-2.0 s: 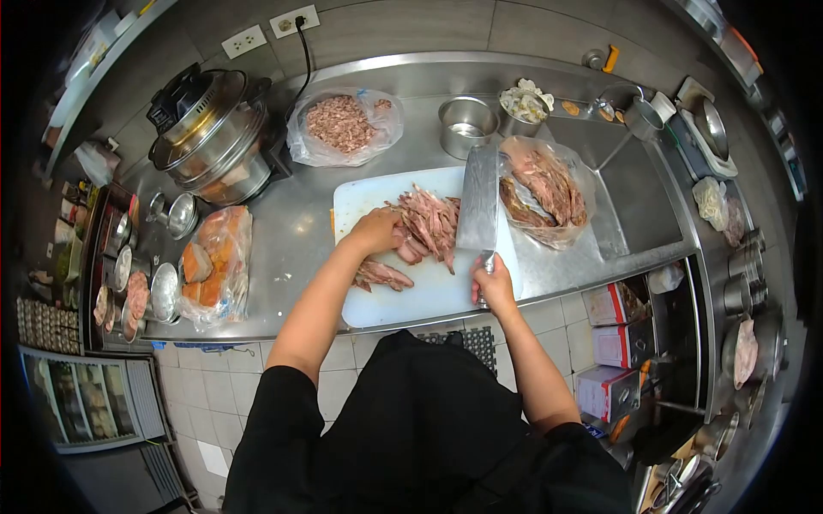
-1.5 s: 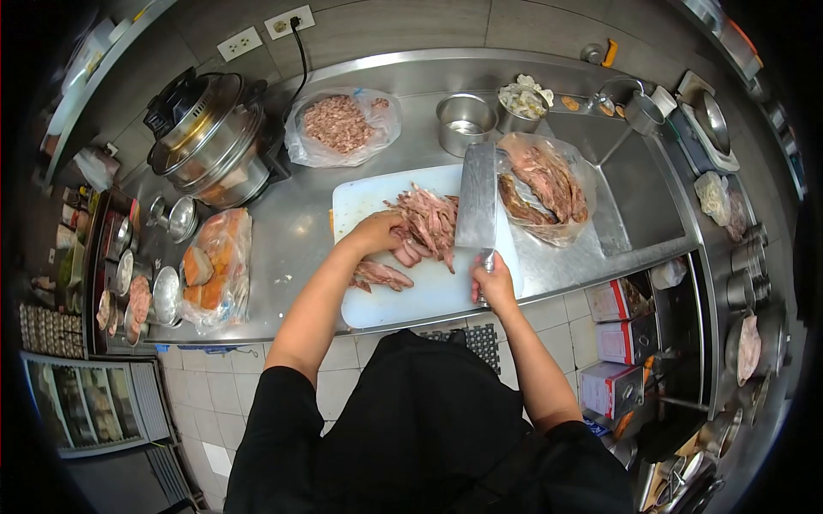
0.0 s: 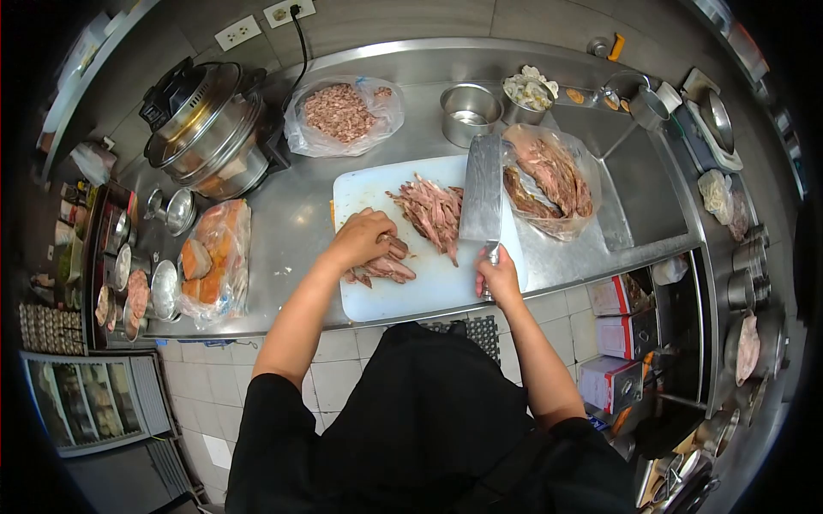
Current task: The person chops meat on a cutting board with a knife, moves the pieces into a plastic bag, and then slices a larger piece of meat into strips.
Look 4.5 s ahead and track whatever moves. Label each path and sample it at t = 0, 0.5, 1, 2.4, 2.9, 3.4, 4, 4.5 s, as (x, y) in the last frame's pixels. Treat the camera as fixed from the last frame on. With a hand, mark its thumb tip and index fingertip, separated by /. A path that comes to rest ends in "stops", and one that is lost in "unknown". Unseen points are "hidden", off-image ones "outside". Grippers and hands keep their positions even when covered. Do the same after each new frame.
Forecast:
steel cleaver: (484, 200) (482, 201) (483, 201) (398, 220) (398, 219) (392, 222) (381, 224) (369, 217)
left hand: (386, 247)/(392, 235) (374, 249)/(384, 233) (381, 247)/(392, 231) (389, 234)/(389, 229) (389, 235)/(386, 231) (382, 238)/(380, 232) (379, 240)/(378, 235) (375, 240)/(374, 239)
right hand: (475, 261)/(481, 253) (477, 263)/(481, 252) (476, 260)/(482, 253) (447, 255)/(445, 239) (440, 249)/(439, 235) (441, 254)/(440, 239) (422, 254)/(420, 240) (409, 247)/(410, 234)

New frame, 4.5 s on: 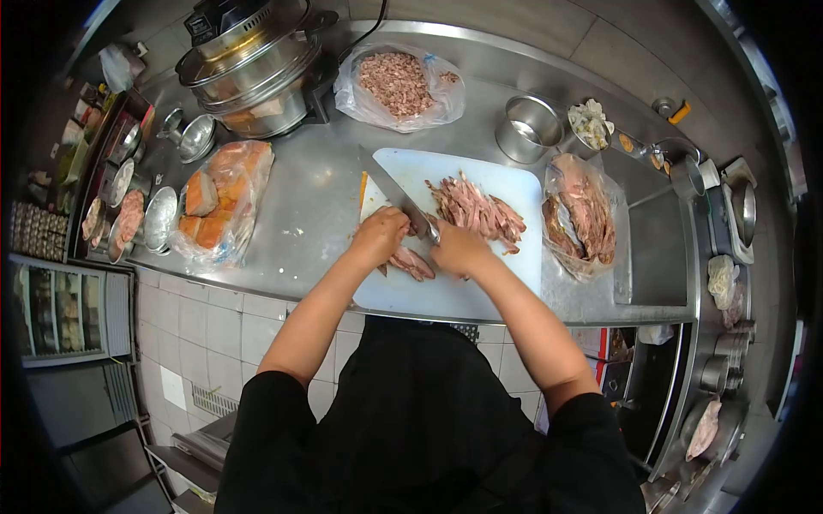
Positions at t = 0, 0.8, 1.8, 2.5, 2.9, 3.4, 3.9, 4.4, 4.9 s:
steel cleaver: (405, 203) (422, 223) (434, 233) (437, 235) (426, 223) (428, 233) (414, 218) (400, 215) (400, 217)
long piece of cooked meat: (409, 261) (407, 261) (422, 246) (419, 245) (418, 244) (415, 244) (407, 235) (400, 233) hidden
left hand: (404, 228)/(402, 227) (388, 266)/(401, 250) (415, 238)/(416, 231) (409, 239)/(411, 234) (404, 240)/(407, 237) (404, 238)/(405, 236) (393, 232)/(396, 225) (389, 233)/(390, 227) (388, 228)/(387, 226)
right hand: (438, 247)/(441, 233) (455, 276)/(456, 262) (463, 287)/(471, 276) (465, 289)/(471, 279) (460, 279)/(464, 266) (453, 285)/(460, 273) (449, 274)/(451, 255) (431, 259)/(437, 249) (424, 262)/(432, 254)

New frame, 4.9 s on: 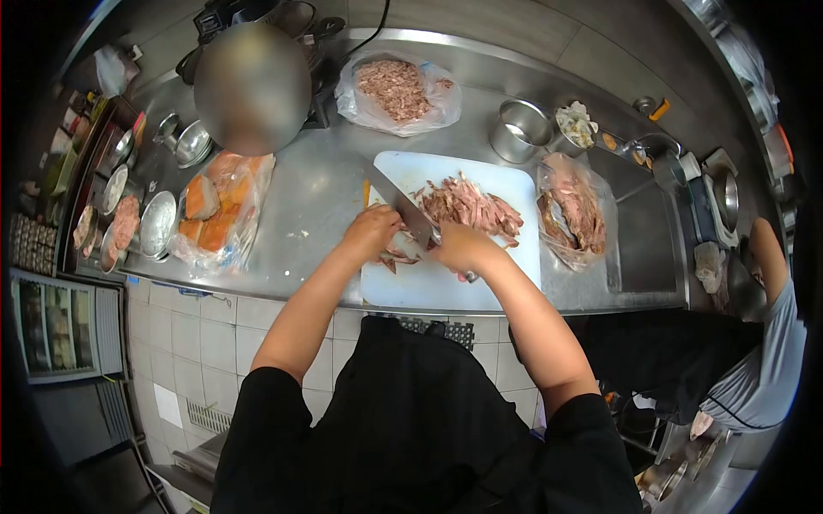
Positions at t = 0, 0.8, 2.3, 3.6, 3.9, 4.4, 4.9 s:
steel cleaver: (410, 213) (426, 213) (406, 219) (404, 232) (414, 229) (394, 225) (401, 198)
left hand: (394, 227)/(394, 224) (397, 236)/(402, 228) (394, 228)/(393, 225) (371, 255)/(378, 249) (387, 251)/(392, 246) stops
right hand: (435, 255)/(441, 248) (452, 263)/(453, 256) (432, 260)/(438, 254) (432, 290)/(436, 281) (447, 279)/(453, 264) (428, 269)/(435, 259) (418, 253)/(422, 245)

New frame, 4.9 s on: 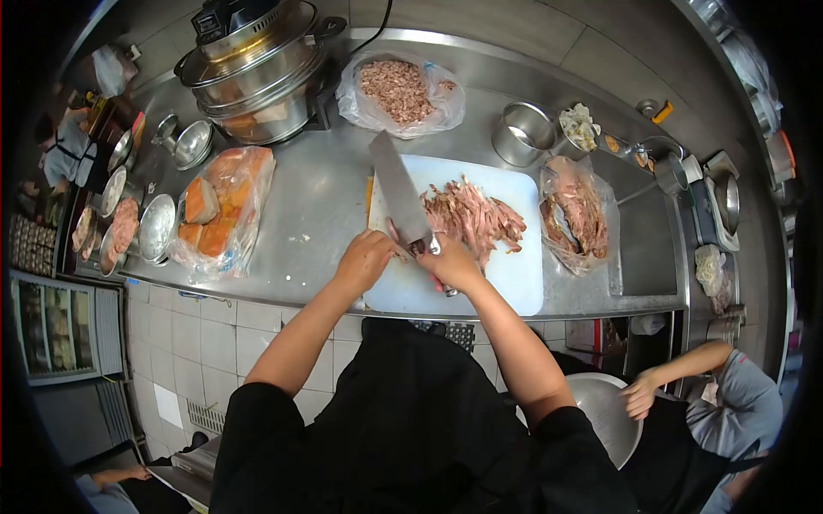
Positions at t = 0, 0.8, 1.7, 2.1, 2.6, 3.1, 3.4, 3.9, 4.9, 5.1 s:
steel cleaver: (404, 203) (536, 228) (467, 215) (459, 222) (459, 212) (445, 222) (464, 206) (519, 227) stops
pile of meat strips: (473, 218) (468, 214) (463, 228) (457, 240) (456, 237) (450, 249) (459, 247) (456, 240) (454, 250) (450, 238)
left hand: (391, 254)/(392, 249) (427, 226)/(413, 196) (458, 213)/(436, 190) (446, 256)/(420, 214) (456, 273)/(472, 228) (466, 277)/(465, 232) (474, 281)/(478, 227) (478, 273)/(475, 221) (492, 244)/(480, 237) (482, 264)/(486, 251)
right hand: (422, 259)/(425, 250) (538, 284)/(547, 267) (501, 269)/(501, 253) (511, 250)/(495, 237) (506, 246)/(493, 231) (500, 241)/(483, 228) (511, 241)/(499, 224) (536, 279)/(536, 261) stops

